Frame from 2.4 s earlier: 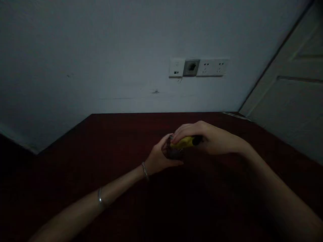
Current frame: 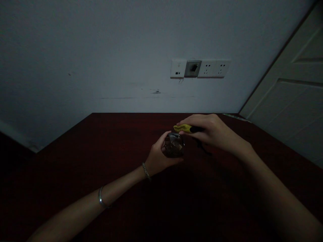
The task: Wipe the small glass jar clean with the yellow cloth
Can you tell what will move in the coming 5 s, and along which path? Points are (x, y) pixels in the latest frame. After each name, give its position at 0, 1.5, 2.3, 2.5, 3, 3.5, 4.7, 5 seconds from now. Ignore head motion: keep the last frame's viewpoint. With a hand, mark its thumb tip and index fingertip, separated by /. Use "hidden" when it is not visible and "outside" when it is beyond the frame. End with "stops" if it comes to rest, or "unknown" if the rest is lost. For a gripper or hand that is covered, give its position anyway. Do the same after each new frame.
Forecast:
small glass jar: (173, 145) (166, 136) (169, 139) (169, 139) (169, 140) (171, 141) (169, 139) (171, 142)
yellow cloth with black trim: (188, 130) (185, 140) (186, 135) (185, 136) (186, 136) (184, 137) (183, 142) (182, 131)
left hand: (184, 163)/(173, 132) (177, 148)/(166, 130) (179, 153)/(168, 129) (178, 154)/(167, 131) (179, 153)/(168, 131) (181, 155)/(170, 132) (179, 154)/(168, 131) (182, 156)/(170, 131)
right hand: (182, 134)/(176, 129) (176, 145)/(171, 138) (178, 140)/(175, 133) (179, 143)/(174, 137) (180, 144)/(175, 138) (178, 141)/(173, 137) (177, 148)/(173, 146) (176, 136)/(172, 131)

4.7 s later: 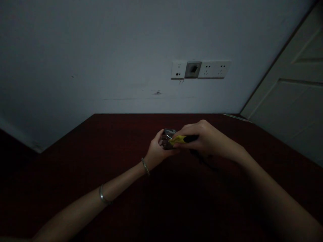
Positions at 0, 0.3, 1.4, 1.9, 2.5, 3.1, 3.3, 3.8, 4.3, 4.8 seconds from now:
small glass jar: (169, 138) (171, 141) (172, 145) (168, 138) (169, 135) (170, 133) (175, 129) (170, 133) (169, 136) (169, 138)
yellow cloth with black trim: (183, 140) (182, 130) (179, 139) (191, 133) (179, 125) (179, 127) (183, 124) (179, 127) (185, 128) (187, 128)
left hand: (179, 152)/(168, 131) (181, 155)/(170, 131) (184, 158)/(174, 133) (178, 150)/(168, 132) (178, 144)/(172, 130) (175, 135)/(174, 133) (178, 143)/(177, 130) (180, 150)/(170, 125) (179, 151)/(167, 125) (178, 151)/(166, 125)
right hand: (176, 146)/(173, 145) (176, 134)/(172, 130) (175, 141)/(170, 140) (179, 136)/(176, 131) (175, 147)/(168, 116) (169, 147)/(174, 112) (171, 139)/(179, 110) (167, 143)/(173, 112) (183, 121)/(177, 116) (183, 127)/(174, 121)

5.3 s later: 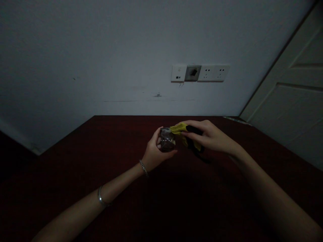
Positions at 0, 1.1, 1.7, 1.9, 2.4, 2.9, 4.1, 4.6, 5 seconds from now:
small glass jar: (167, 140) (168, 143) (168, 142) (168, 143) (169, 142) (171, 146) (173, 151) (173, 149) (171, 145)
yellow cloth with black trim: (187, 134) (193, 135) (191, 139) (191, 133) (186, 134) (179, 131) (176, 140) (177, 135) (179, 132)
left hand: (177, 152)/(164, 128) (178, 158)/(166, 131) (178, 155)/(166, 130) (178, 156)/(166, 131) (179, 156)/(167, 129) (181, 160)/(170, 132) (184, 162)/(174, 140) (183, 162)/(171, 132) (181, 158)/(169, 132)
right hand: (183, 135)/(175, 130) (187, 134)/(179, 129) (187, 139)/(176, 136) (188, 133)/(178, 128) (184, 138)/(172, 131) (184, 134)/(171, 128) (181, 141)/(170, 140) (185, 137)/(171, 134) (188, 135)/(172, 131)

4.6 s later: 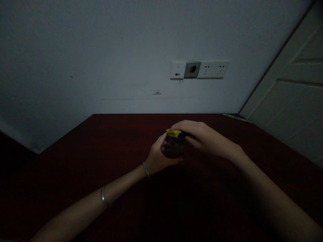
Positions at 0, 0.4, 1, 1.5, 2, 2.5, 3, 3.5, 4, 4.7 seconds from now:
small glass jar: (172, 147) (170, 144) (171, 145) (171, 145) (169, 141) (169, 141) (166, 139) (169, 143) stops
yellow cloth with black trim: (176, 134) (178, 131) (174, 136) (178, 129) (179, 132) (183, 129) (180, 135) (180, 132) (180, 130) (175, 138)
left hand: (182, 160)/(170, 131) (180, 156)/(168, 131) (181, 156)/(170, 132) (182, 158)/(169, 132) (180, 154)/(166, 130) (178, 153)/(165, 131) (176, 149)/(165, 132) (180, 153)/(168, 134) (179, 152)/(168, 134) (178, 148)/(168, 133)
right hand: (184, 136)/(170, 133) (187, 133)/(171, 130) (184, 138)/(167, 136) (183, 132)/(170, 127) (180, 133)/(169, 132) (187, 130)/(173, 125) (186, 135)/(172, 131) (186, 134)/(171, 130) (187, 133)/(172, 128) (183, 139)/(168, 137)

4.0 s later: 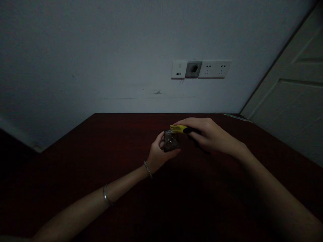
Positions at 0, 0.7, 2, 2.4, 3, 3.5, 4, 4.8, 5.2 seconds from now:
yellow cloth with black trim: (182, 129) (176, 137) (174, 130) (174, 135) (178, 130) (174, 135) (185, 127) (184, 133) (183, 145)
left hand: (181, 151)/(169, 133) (179, 147)/(169, 132) (184, 154)/(172, 132) (182, 151)/(172, 131) (184, 159)/(171, 133) (182, 150)/(171, 133) (180, 148)/(170, 134) (179, 147)/(168, 134) (179, 151)/(169, 135)
right hand: (189, 132)/(174, 127) (184, 138)/(170, 136) (180, 134)/(169, 128) (181, 138)/(167, 133) (185, 133)/(173, 129) (183, 139)/(169, 133) (190, 129)/(177, 124) (188, 135)/(173, 132) (187, 145)/(174, 150)

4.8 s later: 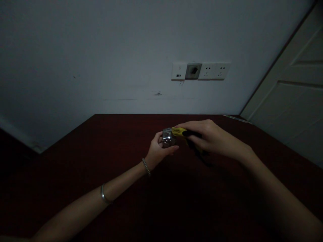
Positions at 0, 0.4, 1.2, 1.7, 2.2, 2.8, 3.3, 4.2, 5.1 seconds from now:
small glass jar: (168, 138) (169, 138) (170, 140) (170, 143) (173, 145) (173, 145) (175, 141) (171, 136) (172, 135)
yellow cloth with black trim: (184, 133) (183, 145) (184, 140) (177, 143) (174, 136) (177, 138) (183, 129) (178, 130) (180, 128)
left hand: (179, 147)/(168, 135) (179, 151)/(169, 136) (182, 152)/(170, 136) (184, 153)/(171, 136) (185, 156)/(173, 138) (185, 154)/(172, 137) (184, 153)/(172, 135) (180, 142)/(174, 136) (177, 152)/(166, 129)
right hand: (188, 135)/(173, 131) (187, 145)/(174, 149) (188, 140)/(173, 141) (186, 143)/(170, 143) (180, 137)/(169, 135) (189, 140)/(171, 136) (186, 131)/(173, 123) (173, 153)/(170, 117) (172, 141)/(175, 115)

